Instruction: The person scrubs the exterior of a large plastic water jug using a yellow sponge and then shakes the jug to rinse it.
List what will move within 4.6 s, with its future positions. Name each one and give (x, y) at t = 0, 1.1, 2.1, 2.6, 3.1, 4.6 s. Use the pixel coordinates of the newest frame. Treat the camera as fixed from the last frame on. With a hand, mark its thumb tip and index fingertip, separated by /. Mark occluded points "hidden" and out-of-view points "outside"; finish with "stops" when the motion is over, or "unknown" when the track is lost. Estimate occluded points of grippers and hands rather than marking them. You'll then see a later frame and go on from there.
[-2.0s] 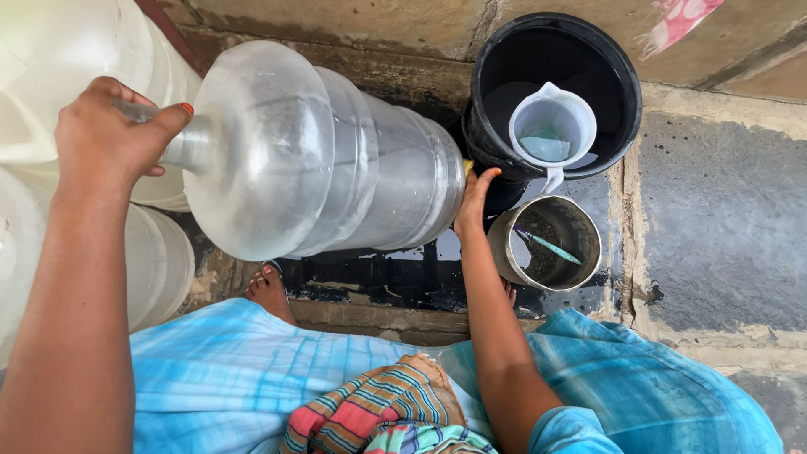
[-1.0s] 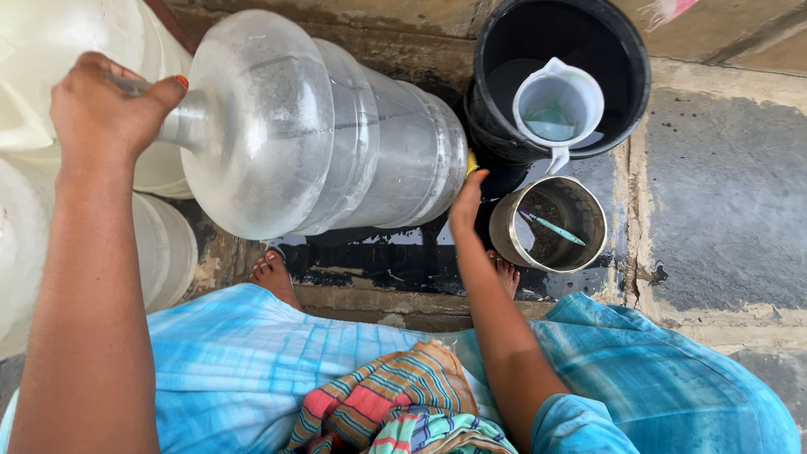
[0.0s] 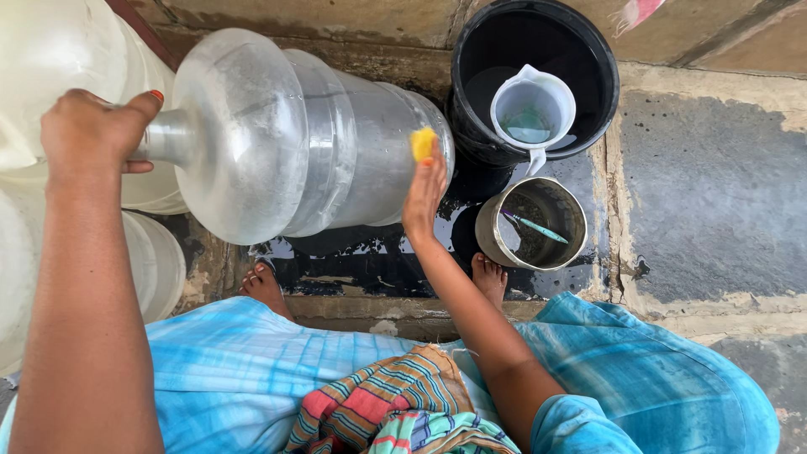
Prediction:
large clear plastic water jug: (309, 144) (313, 151) (287, 159) (265, 190) (249, 167) (261, 153)
yellow sponge: (424, 144) (423, 131) (260, 231) (202, 174) (216, 144) (385, 155)
left hand: (154, 97)/(127, 129) (193, 121)/(140, 107) (170, 110)/(130, 105) (173, 114)/(125, 114) (185, 97)/(126, 59) (159, 94)/(115, 72)
right hand: (421, 162)/(431, 136) (407, 155)/(430, 126) (233, 315)/(240, 233) (174, 287)/(186, 183) (186, 213)/(200, 151) (384, 171)/(391, 146)

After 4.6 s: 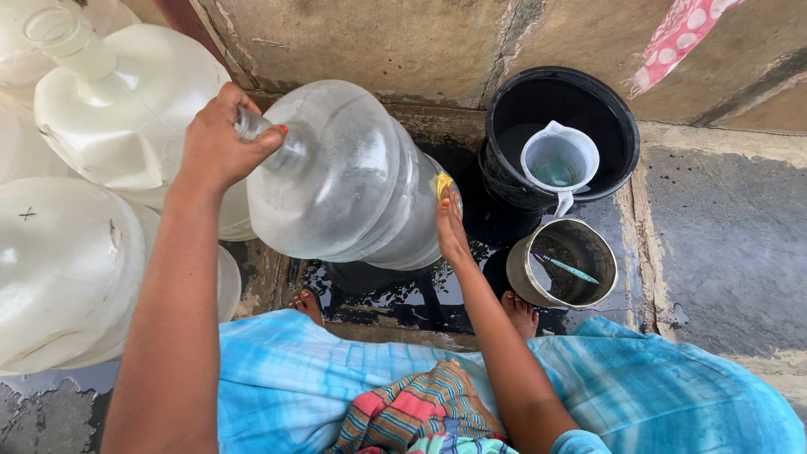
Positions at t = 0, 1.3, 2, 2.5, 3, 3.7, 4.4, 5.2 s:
large clear plastic water jug: (349, 180) (359, 168) (365, 172) (368, 173) (381, 177) (371, 181) (374, 178) (378, 184)
yellow sponge: (443, 185) (394, 211) (428, 189) (467, 192) (497, 194) (490, 182) (500, 189) (490, 184)
left hand: (280, 134)/(249, 118) (283, 124)/(253, 116) (282, 126)/(258, 115) (280, 133)/(257, 119) (273, 126)/(247, 129) (266, 139)/(238, 142) (256, 141)/(228, 150) (266, 144)/(232, 146)
right hand: (445, 197)/(445, 179) (364, 278)/(390, 216) (422, 214)/(429, 192) (495, 212)/(460, 216) (527, 197)/(497, 193) (464, 197)/(492, 177) (511, 199)/(499, 192) (474, 192)/(492, 181)

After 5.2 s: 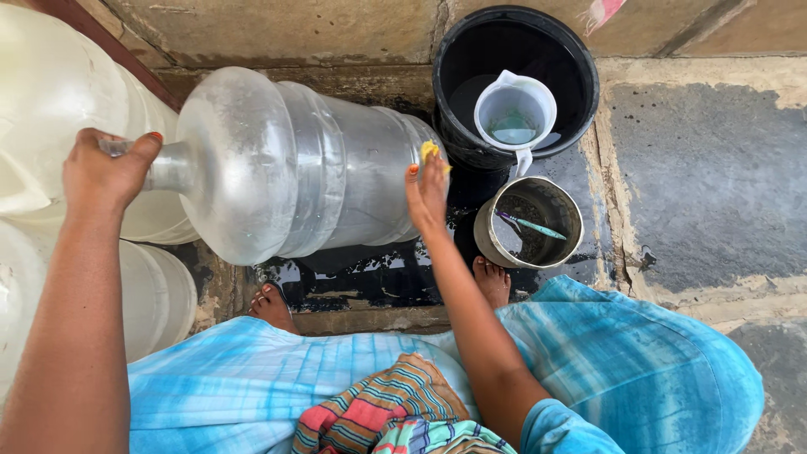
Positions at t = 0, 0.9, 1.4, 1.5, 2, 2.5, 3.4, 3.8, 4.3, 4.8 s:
large clear plastic water jug: (305, 169) (295, 158) (272, 175) (270, 172) (256, 183) (227, 188) (242, 170) (258, 161) stops
yellow sponge: (431, 154) (326, 173) (289, 101) (274, 163) (263, 88) (219, 94) (295, 132) (277, 224) (314, 118) (325, 125)
left hand: (156, 140)/(115, 147) (177, 136)/(145, 131) (175, 137)/(136, 134) (171, 137)/(132, 137) (171, 142)/(127, 131) (179, 144)/(128, 117) (167, 137)/(132, 120) (163, 122)/(127, 110) (169, 131)/(137, 116) (160, 136)/(129, 121)
right hand: (412, 166)/(435, 149) (298, 248)/(328, 182) (299, 141)/(302, 98) (263, 217)/(280, 158) (268, 115)/(271, 84) (205, 153)/(216, 97) (270, 221)/(302, 140) (251, 302)/(269, 238) (303, 192)/(340, 123) (330, 179)/(341, 129)

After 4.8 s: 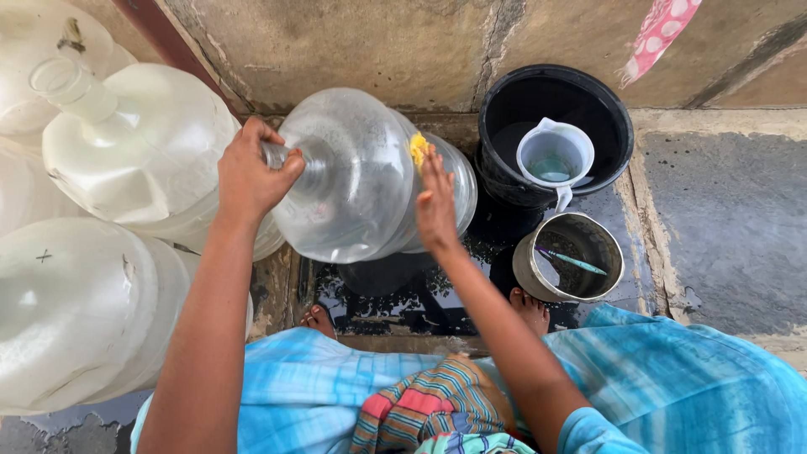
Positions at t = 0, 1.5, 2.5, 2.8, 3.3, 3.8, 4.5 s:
yellow sponge: (419, 150) (485, 172) (408, 169) (477, 183) (472, 191) (465, 220) (480, 180)
left hand: (295, 156)/(273, 143) (284, 178)/(265, 170) (267, 166)/(242, 167) (264, 171)/(243, 167) (268, 148)/(245, 153) (269, 153)/(244, 153) (255, 160)/(231, 165)
right hand: (424, 195)/(427, 155) (491, 184)/(492, 172) (407, 226)/(400, 172) (458, 214)/(478, 182) (450, 223)/(472, 192) (509, 205)/(469, 212) (455, 197)/(478, 173)

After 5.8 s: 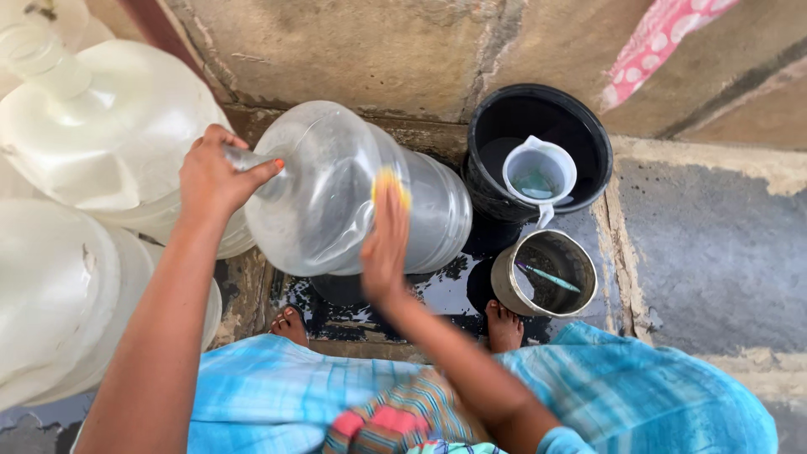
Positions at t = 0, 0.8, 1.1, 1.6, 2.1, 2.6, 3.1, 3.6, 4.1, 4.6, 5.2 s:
large clear plastic water jug: (353, 195) (347, 195) (347, 191) (345, 183) (356, 185) (360, 186) (365, 191) (360, 194) (356, 208) (347, 225) (349, 227)
yellow sponge: (388, 188) (298, 243) (375, 156) (394, 237) (425, 177) (455, 199) (412, 169) (449, 243) (438, 184) (375, 164) (380, 185)
left hand: (278, 170)/(235, 151) (289, 163)/(246, 142) (286, 163)/(243, 144) (276, 158)/(233, 139) (285, 165)/(247, 141) (279, 168)/(246, 149) (279, 175)/(249, 150) (273, 174)/(241, 150) (268, 167)/(222, 158) (277, 169)/(240, 141) (297, 162)/(260, 139)
right hand: (376, 238)/(388, 192) (280, 327)/(274, 249) (371, 210)/(380, 150) (364, 275)/(403, 231) (435, 206)/(436, 172) (440, 221)/(462, 198) (415, 211)/(414, 171) (498, 228)/(458, 236) (437, 194)/(439, 180) (375, 192)/(382, 151) (306, 220)/(351, 152)

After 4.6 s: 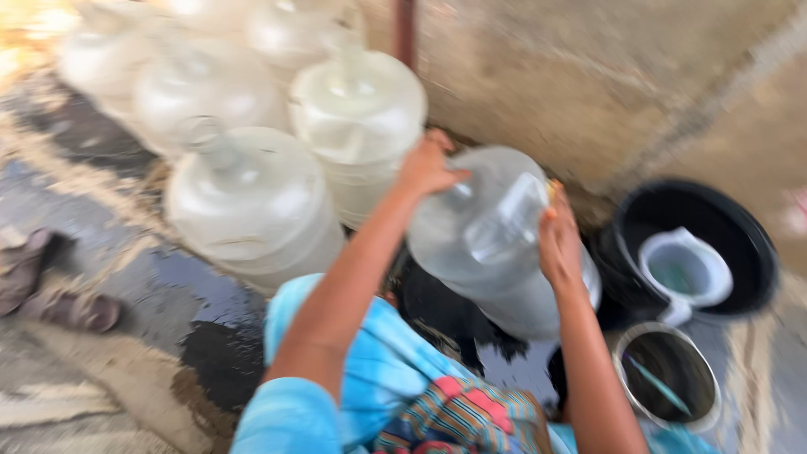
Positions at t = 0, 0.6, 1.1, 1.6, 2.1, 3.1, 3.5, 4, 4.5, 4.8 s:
large clear plastic water jug: (498, 237) (503, 237) (502, 263) (521, 261) (517, 244) (496, 219) (487, 239) (506, 257) (479, 250) (478, 254)
yellow sponge: (552, 192) (558, 205) (537, 197) (517, 190) (498, 184) (558, 240) (590, 260) (623, 282) (587, 262) (553, 293)
left hand: (465, 175)/(445, 147) (486, 173)/(464, 148) (486, 205)/(469, 183) (492, 205)/(468, 188) (498, 193)/(489, 179) (443, 171)/(429, 163) (397, 198)/(390, 191) (419, 216)/(391, 206) (533, 251)/(520, 223) (535, 242)/(518, 220)
right hand: (548, 211)/(558, 186) (488, 212)/(540, 175) (524, 221)/(539, 184) (497, 276)/(506, 236) (506, 197)/(502, 173) (524, 271)/(552, 239) (596, 271)/(581, 271) (595, 271)/(617, 274) (556, 264)/(594, 259) (531, 311)/(552, 285)

